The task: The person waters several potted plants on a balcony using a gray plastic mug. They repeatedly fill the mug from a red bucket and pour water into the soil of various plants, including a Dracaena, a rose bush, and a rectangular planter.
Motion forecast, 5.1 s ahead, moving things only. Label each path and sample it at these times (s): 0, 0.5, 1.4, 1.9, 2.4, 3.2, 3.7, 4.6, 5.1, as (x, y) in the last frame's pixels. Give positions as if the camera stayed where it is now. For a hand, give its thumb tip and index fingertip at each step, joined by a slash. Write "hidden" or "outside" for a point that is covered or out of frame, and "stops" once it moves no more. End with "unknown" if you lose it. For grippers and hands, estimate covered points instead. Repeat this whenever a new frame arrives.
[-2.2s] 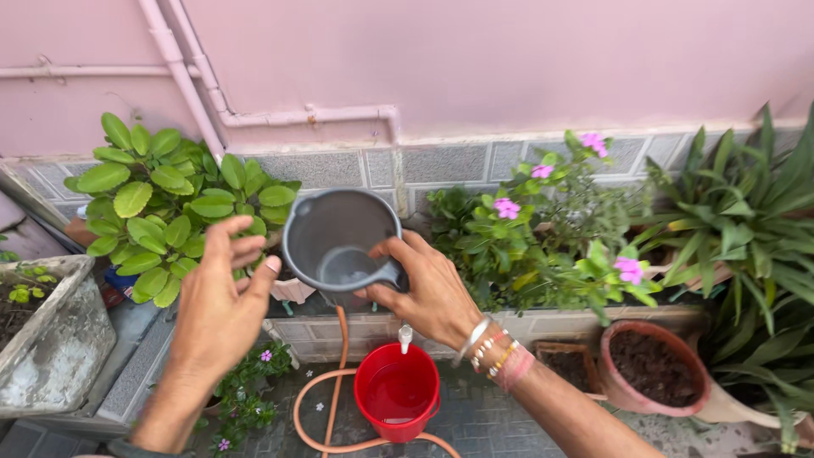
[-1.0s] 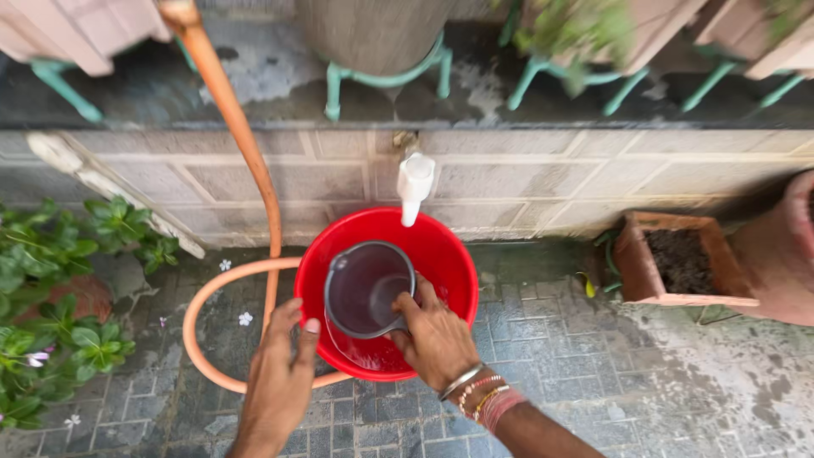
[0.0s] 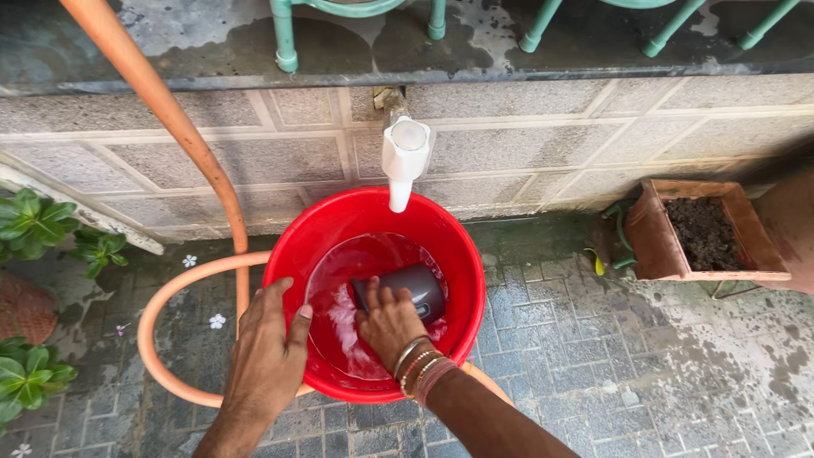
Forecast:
gray plastic mug: (403, 294) (366, 336) hidden hidden hidden hidden hidden hidden hidden
left hand: (304, 309)/(284, 281) (294, 346)/(272, 293) unknown
right hand: (392, 333)/(369, 314) (408, 367)/(401, 348) unknown

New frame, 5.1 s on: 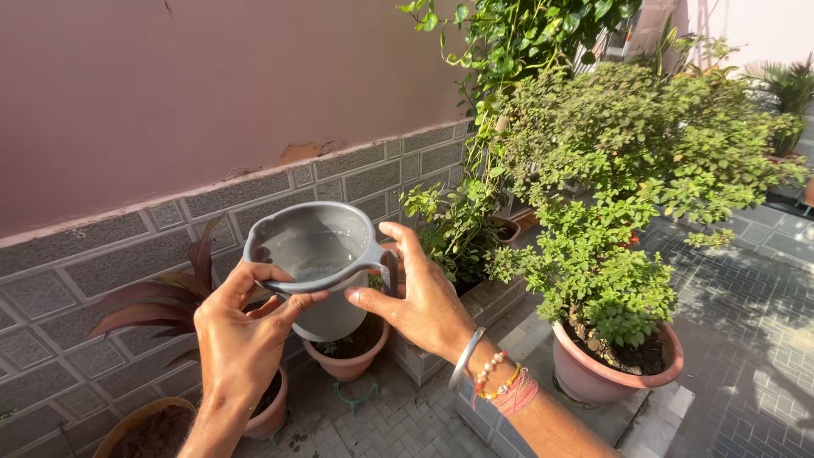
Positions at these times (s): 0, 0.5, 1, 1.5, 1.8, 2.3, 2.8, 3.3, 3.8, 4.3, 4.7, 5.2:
gray plastic mug: (315, 265) (391, 243) (417, 272) (418, 318) (406, 331) (402, 321) (407, 311) (402, 314) (393, 309) stops
left hand: (314, 294)/(290, 285) (399, 262)/(379, 261) (425, 292)/(414, 285) (418, 343)/(401, 322) (399, 359)/(379, 343) (394, 346)/(383, 332) (403, 335)/(391, 322) (393, 336)/(383, 321) (390, 330)/(379, 318) stops
right hand: (352, 296)/(383, 226) (405, 288)/(432, 238) (423, 316)/(438, 281) (403, 351)/(424, 323) (396, 357)/(418, 325) (391, 345)/(412, 317) (396, 335)/(417, 309) (394, 337)/(411, 312) (388, 330)/(406, 301) (393, 327)/(407, 295) stops

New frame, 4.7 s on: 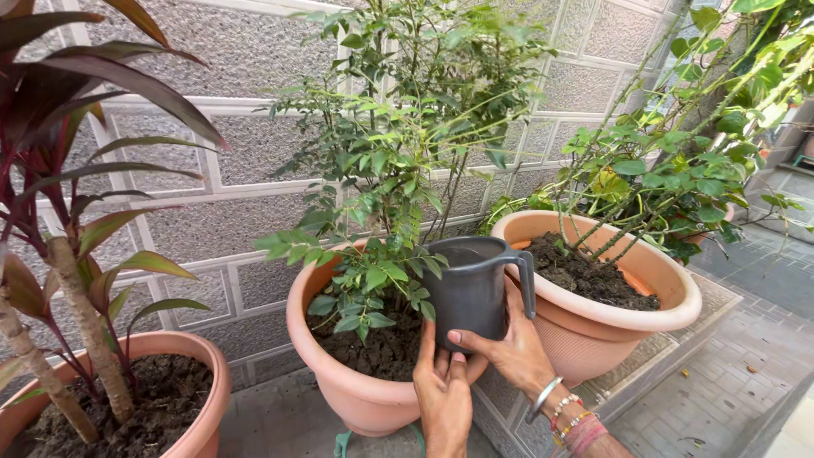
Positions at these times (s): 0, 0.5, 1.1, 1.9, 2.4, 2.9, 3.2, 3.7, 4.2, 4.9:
gray plastic mug: (467, 291) (466, 287) (461, 282) (455, 277) (457, 275) (461, 274) (464, 275) (465, 277) (466, 277) (479, 305)
left hand: (459, 358)/(431, 315) (462, 355)/(431, 307) (460, 344)/(428, 305) (455, 340)/(427, 307) (458, 337)/(428, 303) (462, 338)/(434, 301) (459, 337)/(428, 307) (460, 338)/(432, 301) (466, 340)/(440, 303) (475, 358)/(437, 314)
right hand: (455, 338)/(495, 274) (452, 329)/(496, 264) (443, 319)/(484, 263) (440, 314)/(477, 260) (442, 314)/(481, 259) (446, 312)/(483, 255) (447, 314)/(485, 254) (446, 314)/(486, 260) (450, 312)/(488, 263) (469, 352)/(492, 298)

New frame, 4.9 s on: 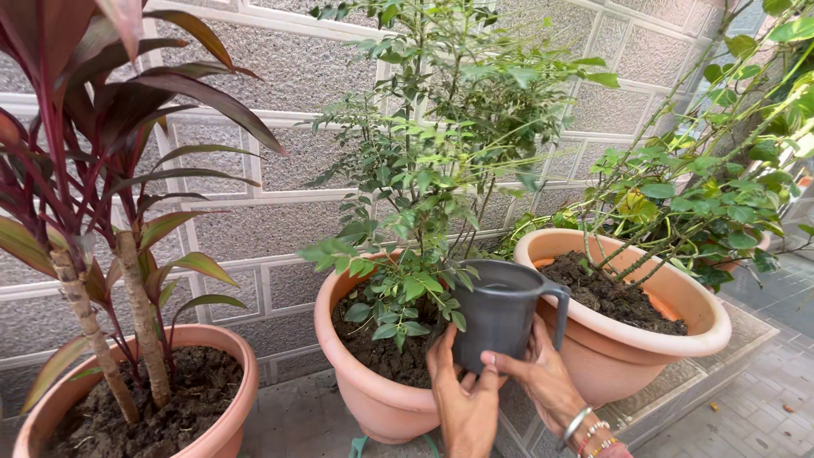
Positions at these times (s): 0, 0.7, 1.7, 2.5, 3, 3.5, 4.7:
gray plastic mug: (496, 313) (395, 328) (243, 382) (318, 313) (333, 306) (366, 311) (364, 310)
left hand: (491, 365)/(454, 320) (371, 358)/(340, 332) (204, 418)/(184, 383) (300, 343)/(266, 318) (329, 344)/(284, 319) (339, 359)/(305, 331) (345, 357)/(315, 329)
right hand: (485, 358)/(508, 308) (406, 393)/(423, 327) outside/(317, 366) (344, 326)/(354, 315) (369, 313)/(369, 304) (401, 304)/(394, 292) (391, 298)/(394, 285)

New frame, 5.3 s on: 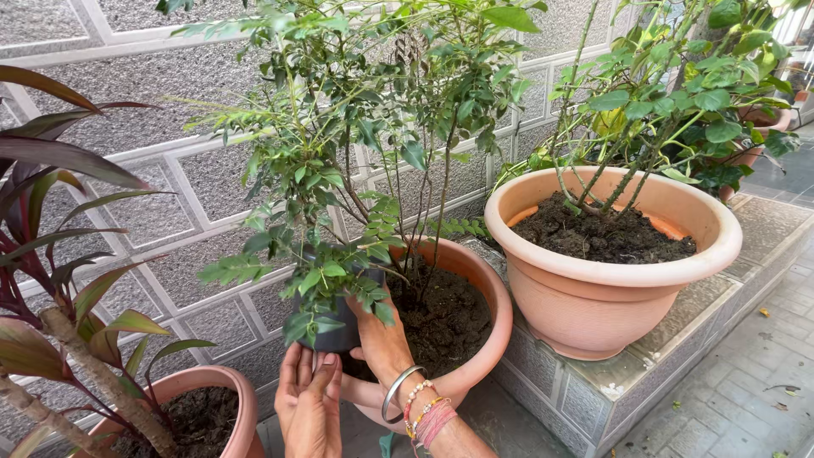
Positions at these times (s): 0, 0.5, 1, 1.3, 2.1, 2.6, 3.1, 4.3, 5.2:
gray plastic mug: (337, 309) (345, 312) (347, 314) (348, 315) (333, 329) (448, 305) (509, 262) (453, 209) (439, 200)
left hand: (331, 360)/(299, 341) (331, 359)/(304, 341) (333, 362)/(306, 339) (333, 363)/(308, 344) (329, 362)/(295, 347) (442, 355)/(413, 334) (453, 282)/(467, 284) (379, 234)/(366, 229) (377, 235)/(366, 232)
right hand: (351, 294)/(361, 277) (367, 293)/(366, 286) (368, 297)/(375, 290) (360, 298)/(367, 293) (381, 325)/(379, 299) (464, 358)/(487, 289) (492, 311)/(551, 233) (440, 246)/(502, 184) (429, 232)/(482, 176)

